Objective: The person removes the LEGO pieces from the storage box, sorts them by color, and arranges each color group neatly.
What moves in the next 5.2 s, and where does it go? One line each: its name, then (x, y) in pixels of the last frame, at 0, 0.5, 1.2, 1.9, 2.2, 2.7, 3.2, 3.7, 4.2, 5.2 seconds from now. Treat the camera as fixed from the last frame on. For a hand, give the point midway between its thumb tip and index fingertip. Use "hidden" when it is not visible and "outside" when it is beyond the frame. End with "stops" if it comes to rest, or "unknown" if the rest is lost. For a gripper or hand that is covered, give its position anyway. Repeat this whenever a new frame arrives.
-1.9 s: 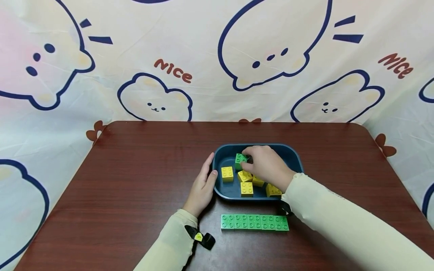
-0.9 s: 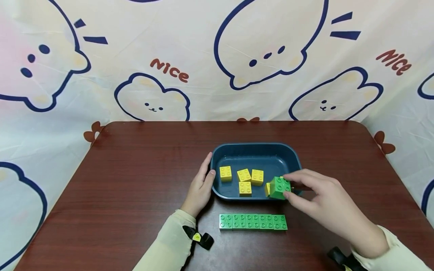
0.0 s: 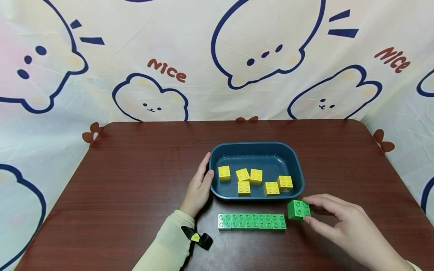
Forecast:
green square LEGO brick: (299, 210) (298, 212) (294, 220) (292, 222) stops
right hand: (297, 212) (298, 214) (292, 221) (288, 223) (287, 224) (289, 222) (292, 212) (277, 201) (257, 190) (225, 173)

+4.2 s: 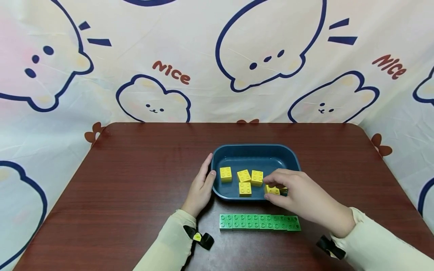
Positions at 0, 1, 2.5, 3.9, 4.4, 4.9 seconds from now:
yellow square LEGO brick: (226, 175) (226, 175) (225, 173) (234, 181) (233, 201) (229, 224)
right hand: (259, 190) (227, 173) (222, 172) (233, 183) (232, 204) (229, 227)

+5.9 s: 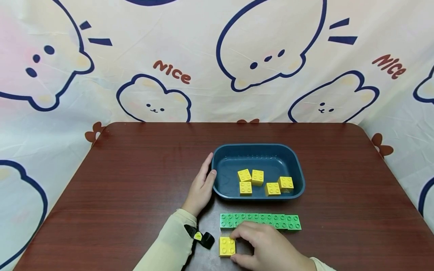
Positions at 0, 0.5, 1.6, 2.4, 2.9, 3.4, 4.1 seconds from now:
right hand: (224, 250) (223, 255) (224, 255) (234, 238) (243, 220) (250, 207) (255, 187)

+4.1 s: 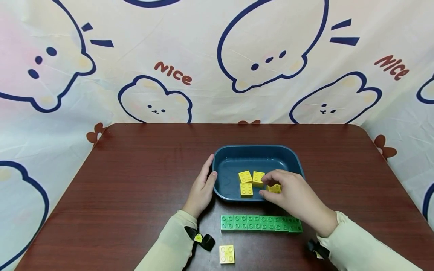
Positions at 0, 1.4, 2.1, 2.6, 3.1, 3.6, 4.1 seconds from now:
right hand: (256, 188) (256, 181) (256, 180) (256, 180) (257, 179) (258, 178) (260, 183)

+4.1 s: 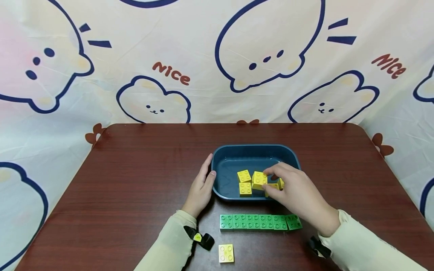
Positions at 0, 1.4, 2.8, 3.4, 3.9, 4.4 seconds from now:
yellow square LEGO brick: (259, 181) (252, 211) (244, 244) (243, 248) (243, 251) (242, 252)
right hand: (258, 182) (251, 214) (242, 246) (240, 252) (239, 255) (239, 256)

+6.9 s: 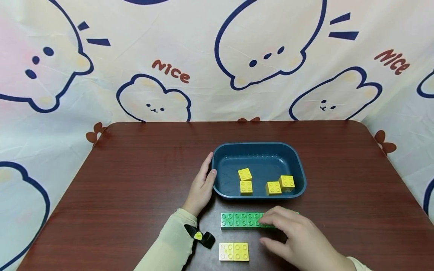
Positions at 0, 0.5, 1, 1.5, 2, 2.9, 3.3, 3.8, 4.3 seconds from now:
right hand: (253, 234) (257, 212) (259, 196) (262, 189) (266, 186) (267, 184) (268, 184) (266, 185) (265, 182)

